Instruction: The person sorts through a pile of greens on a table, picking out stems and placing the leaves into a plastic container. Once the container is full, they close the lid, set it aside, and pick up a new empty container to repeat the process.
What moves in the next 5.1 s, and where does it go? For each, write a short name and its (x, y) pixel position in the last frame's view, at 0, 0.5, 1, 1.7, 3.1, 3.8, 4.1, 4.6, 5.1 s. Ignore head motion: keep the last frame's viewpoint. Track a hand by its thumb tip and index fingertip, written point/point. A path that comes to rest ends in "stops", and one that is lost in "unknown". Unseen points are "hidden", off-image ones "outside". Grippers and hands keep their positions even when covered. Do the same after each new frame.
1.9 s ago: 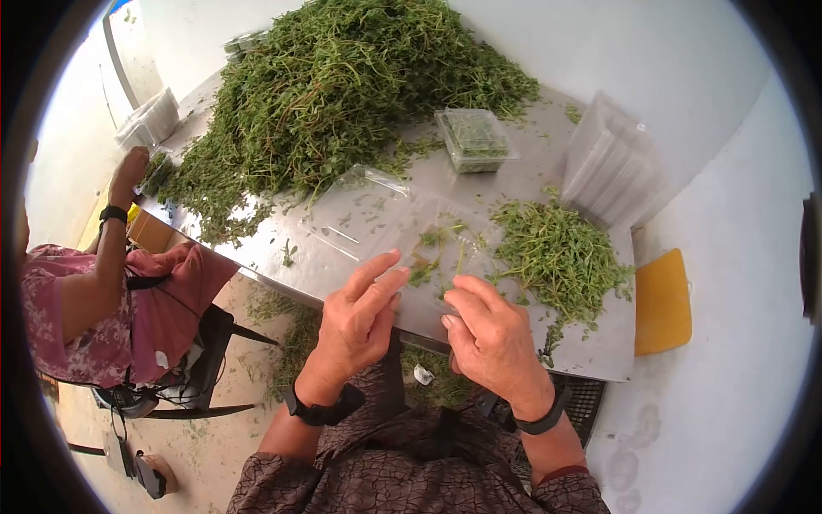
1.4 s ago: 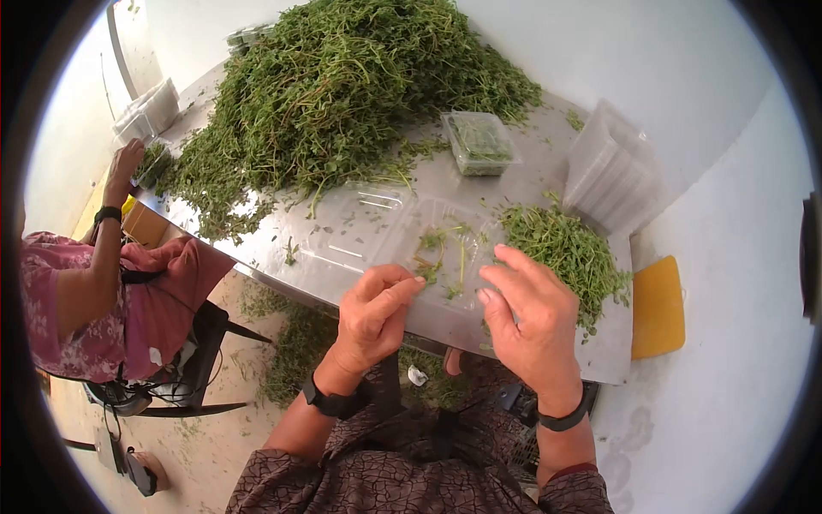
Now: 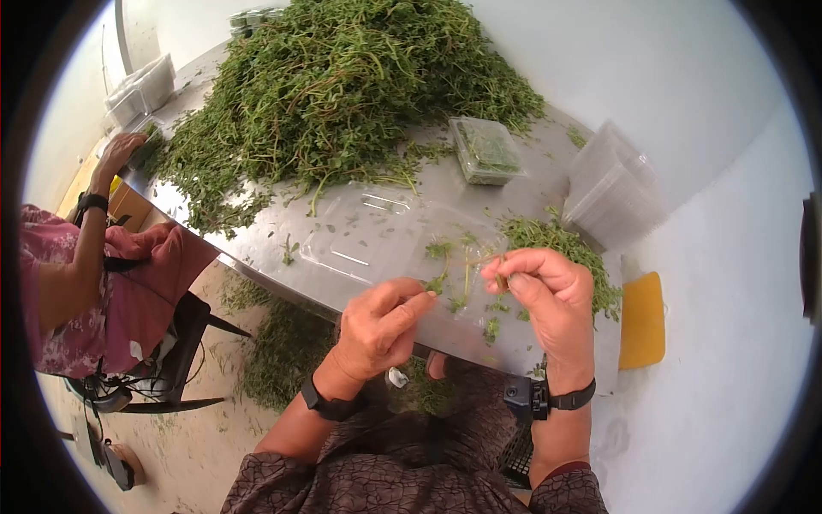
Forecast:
clear plastic clamshell container: (417, 251) (422, 243) (423, 238) (423, 241) (447, 212) (455, 234) (453, 248) (465, 253) (469, 256)
bunch of green sprigs: hidden hidden hidden (603, 255) (493, 256) (507, 289) (507, 289) (484, 299) (478, 297)
left hand: (403, 312)/(431, 299) (401, 296)/(430, 283) (394, 291)/(427, 279) (396, 293)/(421, 284) (425, 302)/(448, 278) (427, 326)/(439, 303) (428, 338)/(436, 291) (443, 348)/(454, 322) (442, 343)/(445, 329)
right hand: (513, 276)/(499, 269) (512, 372)/(508, 356) (578, 270)/(590, 266) (612, 257)/(607, 250) (475, 255)/(469, 257) (489, 315)/(491, 295) (468, 345)/(471, 329) (500, 343)/(512, 321) (467, 321)/(479, 324)

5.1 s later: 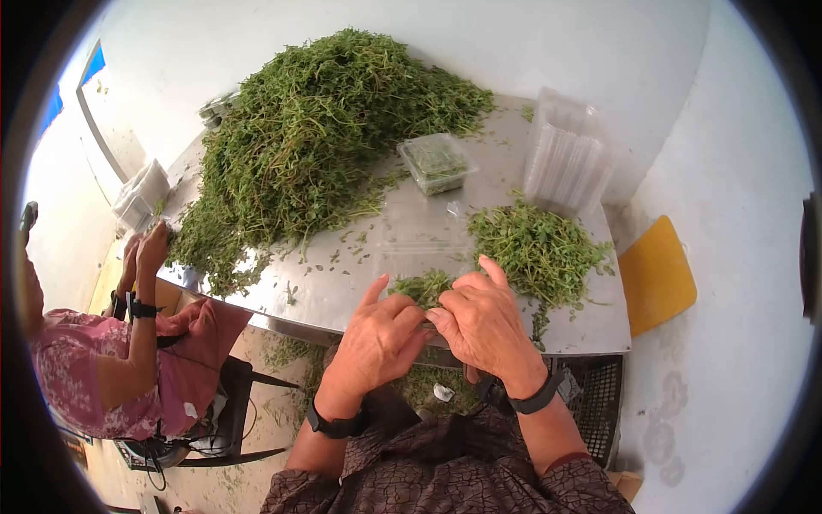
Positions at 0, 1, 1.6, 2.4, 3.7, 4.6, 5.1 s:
bunch of green sprigs: hidden hidden hidden (533, 216) (431, 298) hidden hidden
left hand: (422, 336)/(419, 323) (425, 338)/(420, 331) (424, 342)/(421, 329) (410, 345)/(410, 319) (383, 339)/(380, 322) (371, 332)/(362, 306) (372, 331)/(363, 306)
right hand: (433, 311)/(450, 312) (431, 320)/(439, 306) (521, 225)/(533, 214) (551, 198)/(545, 198) (516, 246)/(516, 228) (561, 228)/(562, 217) (572, 220)/(568, 221)

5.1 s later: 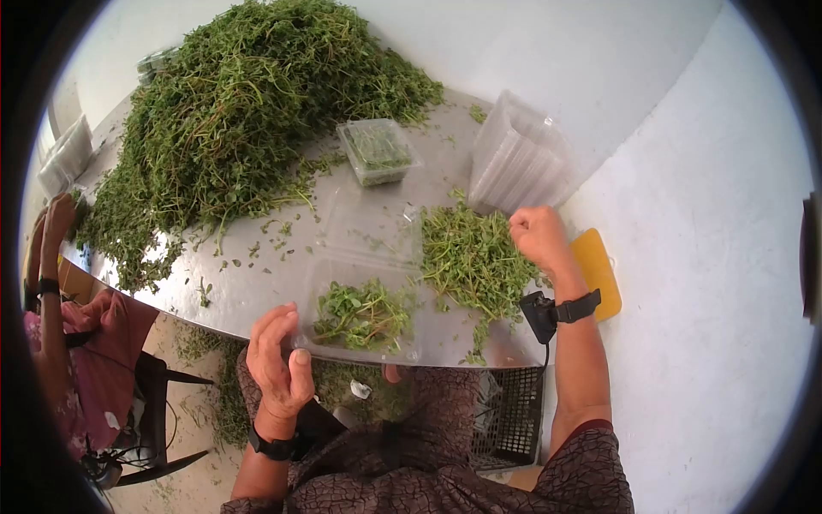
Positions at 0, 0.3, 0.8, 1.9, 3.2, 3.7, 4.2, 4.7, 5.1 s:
bunch of green sprigs: (501, 235) (495, 239) (491, 250) (385, 302) (353, 313) hidden hidden hidden hidden
right hand: (518, 230)/(513, 231) (505, 236)/(506, 232) (504, 251)/(502, 247) (445, 243)/(441, 236) (375, 294)/(373, 294) (383, 328)/(379, 320) (333, 348)/(335, 338) (388, 320)/(380, 298) (343, 350)/(340, 318)

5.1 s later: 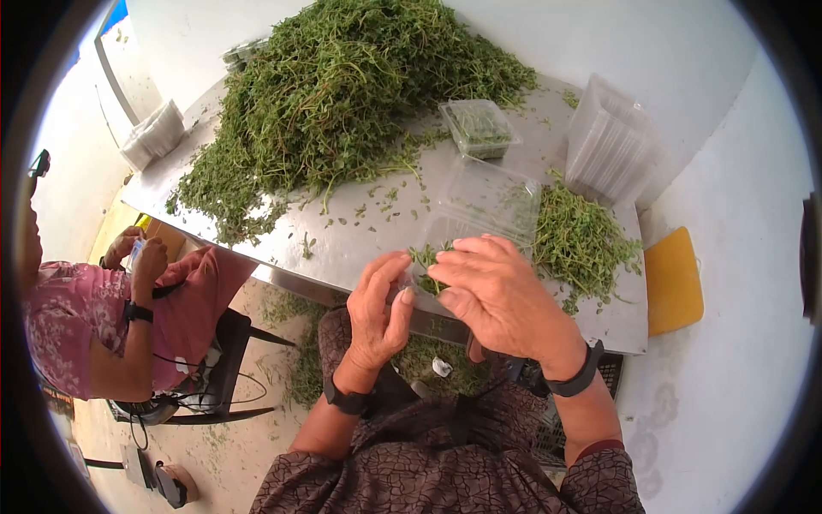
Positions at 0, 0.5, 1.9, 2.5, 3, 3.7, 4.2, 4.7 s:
bunch of green sprigs: hidden hidden hidden hidden hidden (583, 244) (598, 231) (531, 206)
left hand: (407, 289)/(404, 259) (410, 290)/(405, 258) (512, 310)/(498, 279) (435, 316)/(447, 277) (426, 291)/(413, 247) stops
right hand: (440, 298)/(441, 271) (421, 285)/(439, 281) (571, 291)/(574, 272) (580, 277)/(584, 255) (602, 251)/(602, 252) (576, 255)/(586, 241) (606, 231)/(608, 233) (539, 195)/(535, 186)

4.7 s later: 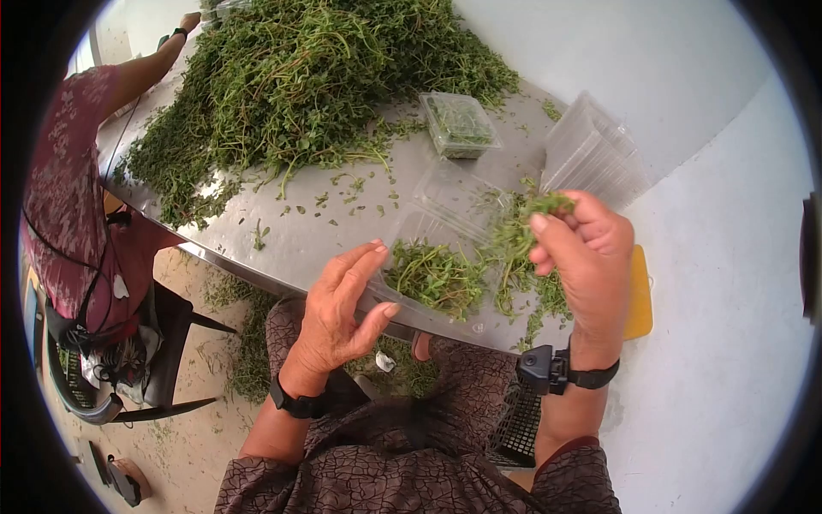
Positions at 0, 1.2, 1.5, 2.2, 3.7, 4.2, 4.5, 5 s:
bunch of green sprigs: hidden hidden (547, 234) (572, 242) hidden hidden hidden hidden
right hand: (538, 215)/(533, 203) (557, 235)/(566, 215) (555, 232)/(558, 224) (600, 229)/(593, 225) (574, 253)/(573, 245) (545, 249)/(549, 225) (539, 238)/(539, 228) (558, 245)/(560, 234)

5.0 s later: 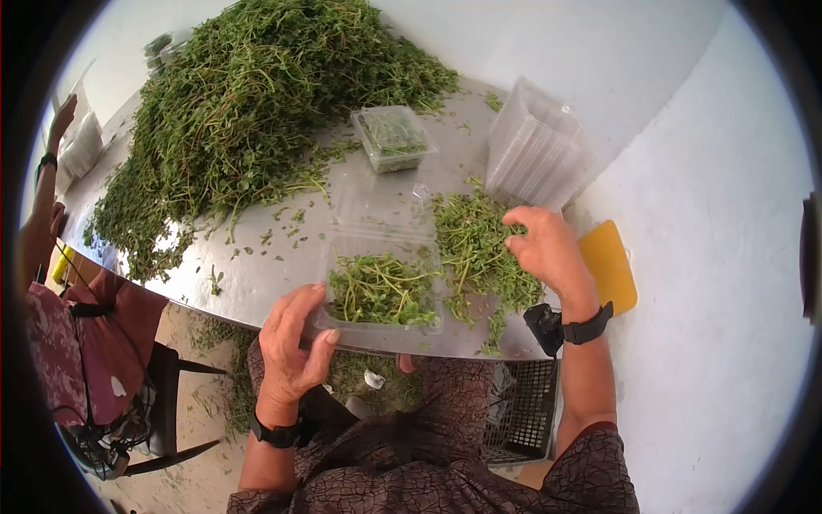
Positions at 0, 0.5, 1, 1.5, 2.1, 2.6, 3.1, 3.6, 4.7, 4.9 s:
bunch of green sprigs: hidden (491, 244) (503, 232) (444, 225) (393, 277) (393, 277) hidden hidden hidden hidden
left hand: (335, 328)/(318, 287) (335, 328)/(318, 288) (337, 330)/(319, 289) (336, 328)/(319, 289) (335, 327)/(319, 287) (330, 329)/(308, 281) (426, 325)/(405, 278) (431, 331)/(410, 288) (374, 333)/(378, 297) (380, 332)/(381, 298)
right hand: (510, 240)/(510, 228) (504, 251)/(504, 246) (519, 232)/(516, 227) (465, 225)/(460, 215) (452, 293)/(447, 268) (427, 338)/(428, 314) (434, 352)/(434, 328) (456, 314)/(460, 276) (465, 327)/(458, 302) (448, 333)/(440, 311)

